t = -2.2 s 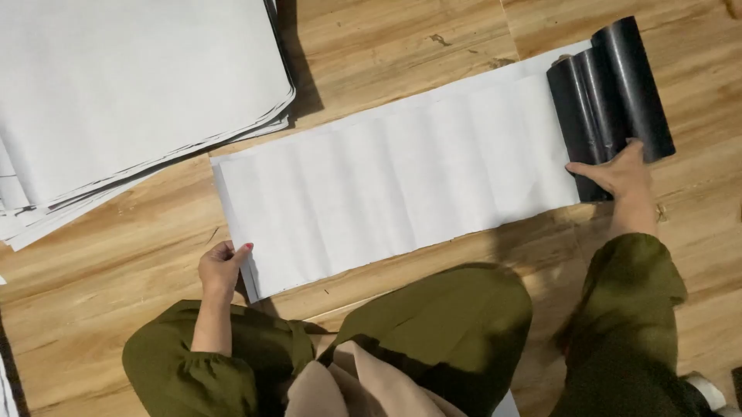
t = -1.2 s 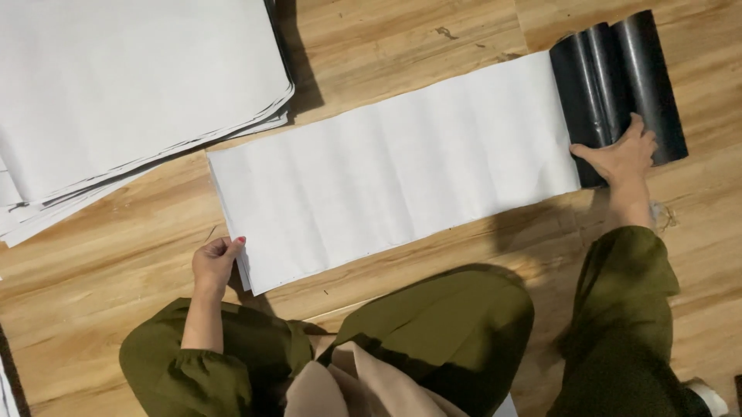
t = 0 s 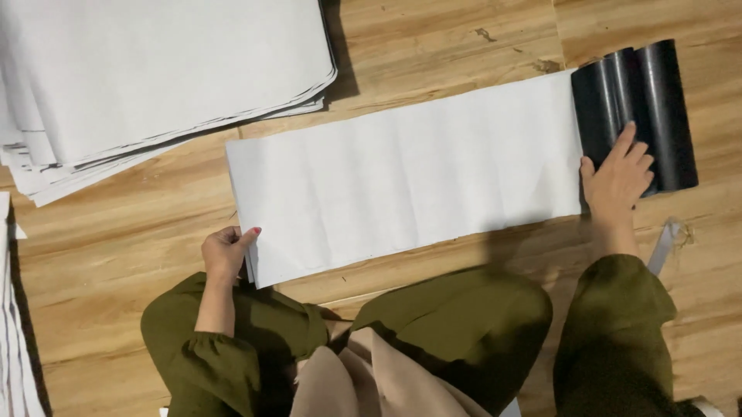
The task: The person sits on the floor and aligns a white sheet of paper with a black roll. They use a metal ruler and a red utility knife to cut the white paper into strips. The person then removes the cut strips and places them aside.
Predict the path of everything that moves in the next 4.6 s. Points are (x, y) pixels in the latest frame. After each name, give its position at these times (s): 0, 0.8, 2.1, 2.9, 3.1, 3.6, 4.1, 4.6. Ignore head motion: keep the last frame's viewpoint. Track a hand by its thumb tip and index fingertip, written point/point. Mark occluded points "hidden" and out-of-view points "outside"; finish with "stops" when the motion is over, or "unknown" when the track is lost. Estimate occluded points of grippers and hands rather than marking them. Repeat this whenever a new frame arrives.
long layered white strip with black rolled end: (458, 166) (454, 169) (436, 181) (427, 185) (427, 185) (428, 185) (431, 180) (451, 176)
left hand: (257, 228)/(250, 244) (253, 232)/(245, 236) (250, 228)/(243, 236) (240, 230)/(242, 236) (239, 230)/(242, 236) (238, 232)/(241, 237) (243, 227)/(239, 228) (249, 228)/(247, 230)
right hand: (585, 160)/(634, 125) (569, 155)/(632, 124) (368, 276)/(359, 234) (368, 267)/(357, 225) (367, 267)/(356, 226) (371, 267)/(356, 225) (371, 271)/(358, 230) (367, 273)/(357, 232)

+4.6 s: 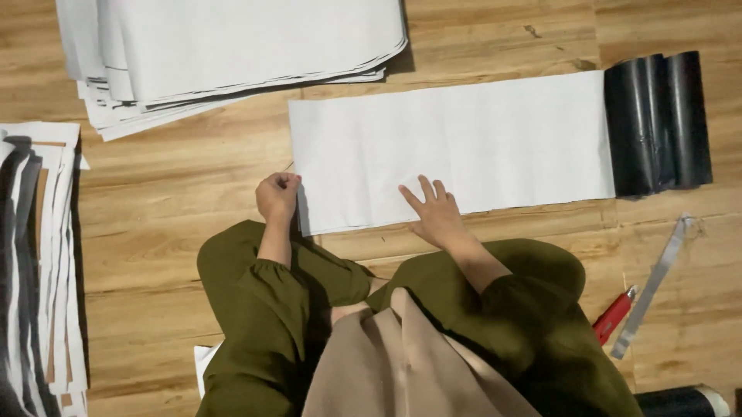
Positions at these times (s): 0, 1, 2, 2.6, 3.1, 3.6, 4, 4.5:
long layered white strip with black rolled end: (493, 147) (492, 142) (491, 146) (490, 146) (485, 148) (488, 143) (504, 137) (516, 134)
right hand: (409, 226)/(403, 189) (411, 228)/(401, 188) (405, 219)/(400, 187) (406, 216)/(401, 186) (516, 147)/(534, 118) (621, 137)/(625, 100) (641, 133)/(688, 111) (653, 140)/(657, 108)

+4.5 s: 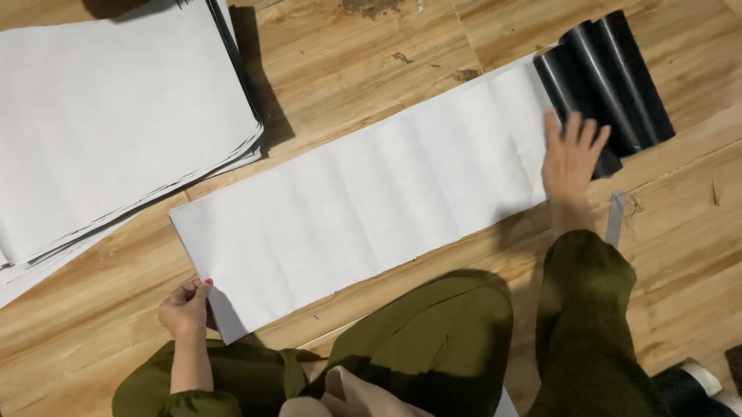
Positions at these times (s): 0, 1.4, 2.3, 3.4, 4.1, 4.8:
right hand: (560, 142)/(551, 112) (494, 204)/(517, 175) (538, 229)/(570, 206) (274, 132)/(277, 136) (253, 107)/(258, 111) (270, 107)/(274, 121)

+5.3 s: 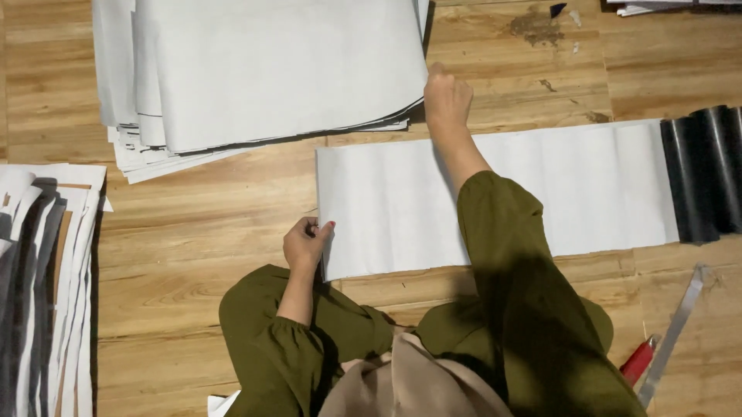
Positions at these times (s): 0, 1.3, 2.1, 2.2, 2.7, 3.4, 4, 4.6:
long layered white strip with black rolled end: (539, 185) (545, 170) (644, 173) (648, 180) (644, 189) (630, 191) (638, 187) (638, 188)
white paper sheet: (290, 64) (301, 69) (465, 200) (471, 202) (466, 200) (447, 201) (448, 196) (448, 202)
left hand: (330, 224)/(322, 229) (334, 221)/(320, 238) (321, 221)/(316, 222) (318, 219)/(316, 220) (316, 227)/(315, 219) (312, 216)/(313, 222) (322, 227)/(319, 226) (310, 224)/(311, 217)
right hand: (445, 83)/(439, 83) (451, 34)/(452, 35) (594, 216)/(628, 196) (527, 219)/(538, 186) (386, 271)/(392, 228) (364, 276)/(368, 231) (460, 233)/(477, 198) (536, 230)/(572, 209)

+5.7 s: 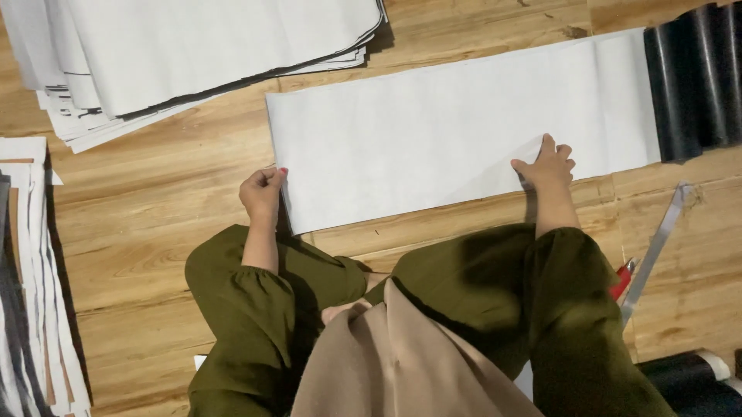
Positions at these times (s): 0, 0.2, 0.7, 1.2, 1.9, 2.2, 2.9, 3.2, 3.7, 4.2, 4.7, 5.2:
long layered white strip with black rolled end: (612, 102) (611, 102) (600, 99) (593, 100) (593, 98) (589, 107) stops
white paper sheet: (412, 144) (407, 144) (392, 137) stops
left hand: (283, 172)/(281, 173) (281, 172)/(279, 172) (261, 169)/(257, 170) (262, 169)/(258, 170) (267, 173)/(262, 175) (267, 178)/(263, 180) (258, 178)/(259, 178) (259, 182)/(259, 174) (266, 173)/(261, 173) (265, 177)/(262, 177) (267, 179)/(257, 176) (259, 180)/(255, 175)
right hand: (514, 162)/(549, 138) (512, 162)/(548, 138) (503, 156)/(541, 128) (530, 138)/(536, 140) (432, 168)/(442, 126) (376, 217)/(360, 184) (386, 179)/(386, 152) (494, 143)/(524, 129) (501, 147)/(528, 139) (501, 149)/(528, 139) (499, 149)/(530, 140) (529, 143)/(534, 145)

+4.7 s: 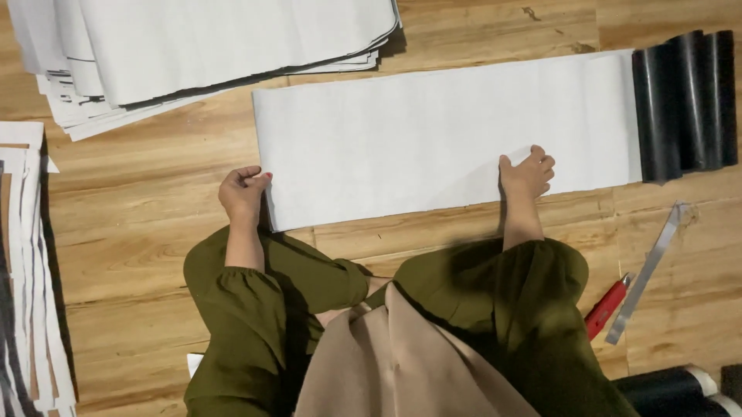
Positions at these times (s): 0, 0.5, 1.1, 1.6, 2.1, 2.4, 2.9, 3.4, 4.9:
long layered white strip with black rolled end: (594, 120) (597, 121) (577, 121) (576, 122) (539, 125) (494, 130) (488, 130) (482, 132) (507, 129)
white paper sheet: (397, 145) (400, 141) (379, 148) (377, 144) (330, 152) (285, 164) (284, 166) (282, 166) (296, 160)
left hand: (269, 177)/(259, 173) (261, 177)/(257, 172) (241, 186)/(238, 182) (243, 185)/(239, 182) (197, 188)/(183, 182) (155, 212)/(150, 216) (152, 219)/(148, 223) (156, 218)/(149, 220) (393, 191)/(404, 137)
right hand: (503, 159)/(534, 152) (532, 155)/(537, 156) (510, 156)/(520, 157) (542, 160)/(559, 153) (468, 186)/(474, 157) (433, 197)/(436, 167) (424, 212)/(430, 169) (436, 209)/(415, 149) (580, 123)/(582, 82)

